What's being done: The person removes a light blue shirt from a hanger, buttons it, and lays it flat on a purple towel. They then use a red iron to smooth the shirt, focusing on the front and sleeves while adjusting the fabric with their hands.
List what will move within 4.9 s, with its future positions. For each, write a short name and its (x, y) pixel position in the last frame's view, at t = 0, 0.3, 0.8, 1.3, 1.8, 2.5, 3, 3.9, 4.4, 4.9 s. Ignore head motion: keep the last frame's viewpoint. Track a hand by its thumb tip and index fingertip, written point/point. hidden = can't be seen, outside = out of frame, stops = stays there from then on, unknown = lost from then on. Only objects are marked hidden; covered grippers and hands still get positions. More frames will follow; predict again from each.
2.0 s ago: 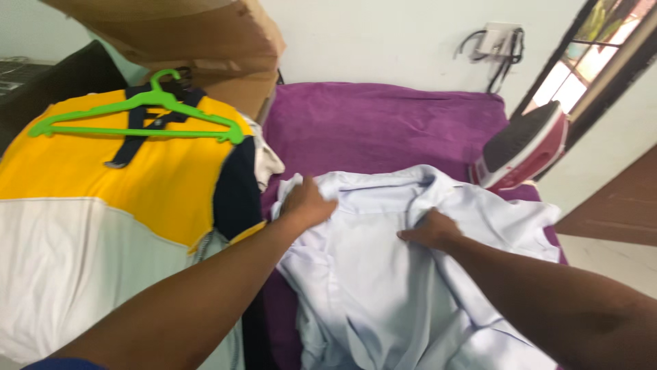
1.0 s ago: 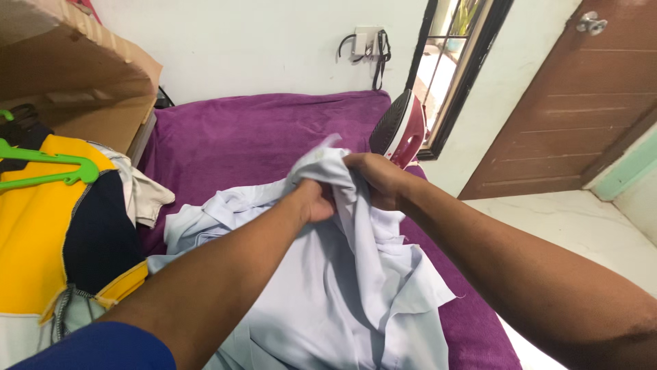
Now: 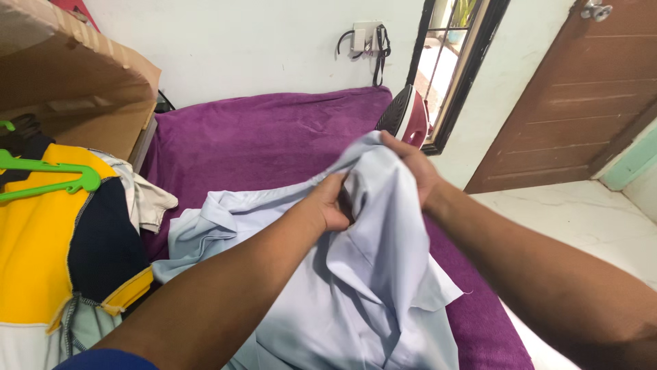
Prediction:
light blue shirt: (344, 267) (335, 263) (333, 269) (329, 262) (320, 269) (316, 268) (308, 266) (294, 286) (312, 287) (316, 283)
left hand: (359, 172)/(375, 176) (303, 157)/(299, 162) (358, 177)/(366, 193) (285, 133)/(304, 141) (259, 114)/(253, 110) (252, 178)/(244, 186) (216, 184)/(227, 188) (244, 202)/(246, 203) (262, 155)/(286, 161) (252, 167)/(276, 174)
right hand: (382, 136)/(362, 151) (415, 161)/(402, 167) (395, 155)/(376, 163) (406, 202)/(395, 205) (420, 195)/(416, 208) (406, 251)/(402, 250) (359, 213)/(368, 217) (287, 169)/(273, 178) (294, 196)/(284, 202) (312, 172)/(303, 178)

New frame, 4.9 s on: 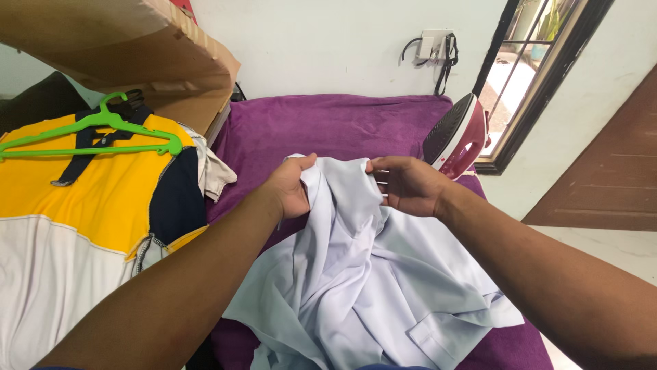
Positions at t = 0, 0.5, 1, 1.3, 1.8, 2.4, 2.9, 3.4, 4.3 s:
light blue shirt: (359, 267) (360, 261) (380, 265) (384, 271) (381, 273) (394, 240) (378, 222) (372, 226) (341, 184)
left hand: (316, 155)/(335, 164) (299, 155)/(316, 158) (383, 166)/(379, 167) (395, 211)/(390, 195) (415, 231)/(420, 220) (397, 152)/(397, 154) (383, 59)/(369, 74) (334, 148)/(329, 147) (287, 135)/(269, 126)
right hand: (371, 164)/(362, 169) (402, 154)/(386, 157) (385, 134)/(387, 156) (363, 176)/(388, 153) (398, 163)/(395, 160) (463, 69)/(447, 71) (392, 115)/(383, 119) (413, 61)/(395, 70) (443, 110)/(433, 122)

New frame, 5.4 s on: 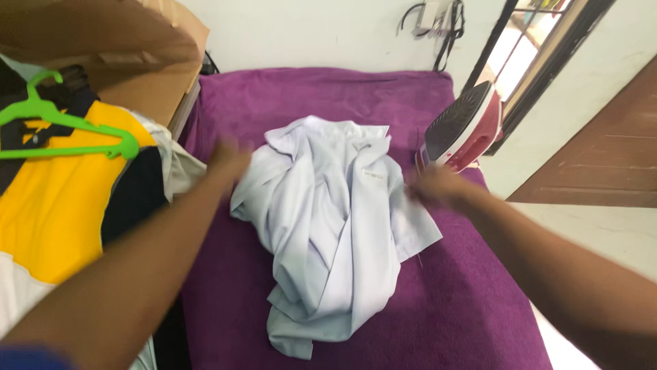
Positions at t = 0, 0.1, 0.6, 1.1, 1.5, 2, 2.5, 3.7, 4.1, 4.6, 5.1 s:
light blue shirt: (328, 221) (328, 221) (330, 218) (349, 182) (345, 197) (333, 235) (339, 229) (338, 263) (329, 257) (326, 238) (335, 239)
left hand: (253, 140)/(237, 138) (237, 211)/(237, 218) (317, 219)/(326, 223) (251, 159)/(268, 169) (329, 235)/(332, 241) (262, 314)/(249, 333) (299, 216)/(320, 217) (209, 313)/(180, 322) (231, 198)/(230, 202) (256, 146)/(248, 143) (307, 141)/(302, 141)
right hand: (409, 191)/(421, 203) (416, 240)/(424, 252) (375, 229)/(364, 224) (434, 196)/(414, 196) (387, 236)/(376, 242) (432, 300)/(430, 313) (357, 350)/(350, 345) (471, 301)/(490, 306) (406, 203)/(406, 206) (377, 145)/(383, 153) (340, 147)/(348, 149)

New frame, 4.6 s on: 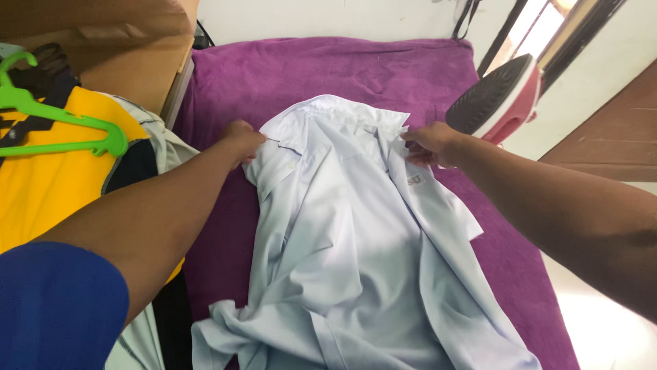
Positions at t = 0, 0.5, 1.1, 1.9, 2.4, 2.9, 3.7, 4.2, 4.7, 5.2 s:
light blue shirt: (344, 242) (354, 243) (340, 215) (342, 233) (345, 263) (341, 271) (370, 246) (361, 225) (368, 232) (368, 232)
red iron: (496, 101) (496, 101) (496, 101) (496, 101) (496, 101) (496, 101) (496, 101) (506, 122) (570, 193) (574, 205)
left hand: (264, 138)/(254, 134) (321, 132)/(316, 131) (222, 90)/(210, 80) (318, 338)/(306, 308) outside (272, 300)/(268, 300) (400, 185)/(393, 184) (444, 198)/(442, 187) (436, 243)/(440, 219) (430, 244)/(433, 224)
right hand: (403, 136)/(409, 146) (360, 139)/(369, 141) (403, 103)/(409, 98) (372, 332)/(384, 314) (393, 340)/(381, 328) (459, 232)/(456, 235) (522, 161)/(543, 142) (521, 131)/(531, 114) (587, 210)/(606, 198) (581, 229)/(591, 216)

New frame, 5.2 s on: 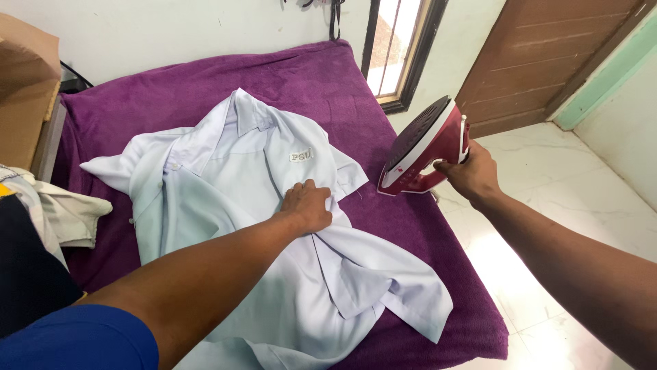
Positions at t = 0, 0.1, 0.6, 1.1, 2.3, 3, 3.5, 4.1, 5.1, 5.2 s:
light blue shirt: (272, 221) (272, 221) (261, 231) (259, 229) (259, 240) (248, 265) (252, 266) (257, 269) (275, 253) (274, 245)
left hand: (324, 214)/(327, 196) (325, 209)/(325, 191) (280, 181)/(259, 162) (249, 177)/(240, 169) (306, 235)/(310, 241) (266, 293)/(292, 279) (243, 280)/(266, 282) (268, 351)/(259, 334) (247, 192)/(252, 183) (249, 175)/(254, 175)
right hand: (438, 166)/(444, 154) (438, 168)/(445, 154) (371, 102)/(364, 104) (342, 131)/(347, 133) (355, 213)/(356, 225) (354, 247)/(351, 257) (359, 272)/(341, 280) (387, 348)/(399, 350) (356, 166)/(351, 169) (351, 161)/(349, 165)

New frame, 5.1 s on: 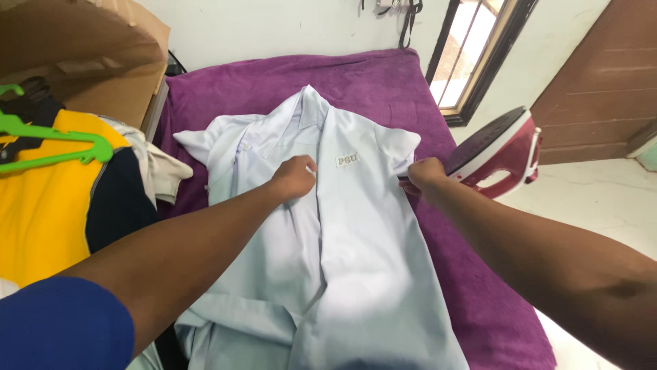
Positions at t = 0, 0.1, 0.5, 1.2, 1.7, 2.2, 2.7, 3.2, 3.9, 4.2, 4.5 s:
light blue shirt: (323, 236) (323, 230) (322, 216) (326, 202) (323, 204) (323, 202) (324, 200) (320, 205) stops
left hand: (307, 177)/(311, 170) (309, 163)/(312, 164) (304, 129)/(305, 132) (313, 109)/(313, 109) (298, 112)/(285, 110) (360, 160)/(356, 133) (356, 161)/(351, 133) (342, 163)/(332, 136) (330, 161)/(326, 136) (322, 161)/(325, 136) (325, 162)/(322, 137)
right hand: (410, 167)/(404, 170) (405, 162)/(401, 166) (406, 144)/(420, 148) (419, 128)/(434, 128) (412, 126)/(421, 124) (402, 125)/(407, 129) (410, 138)/(425, 116) (393, 162)/(413, 147) (402, 156)/(416, 148) (387, 148)/(398, 136) (384, 177)/(405, 157)

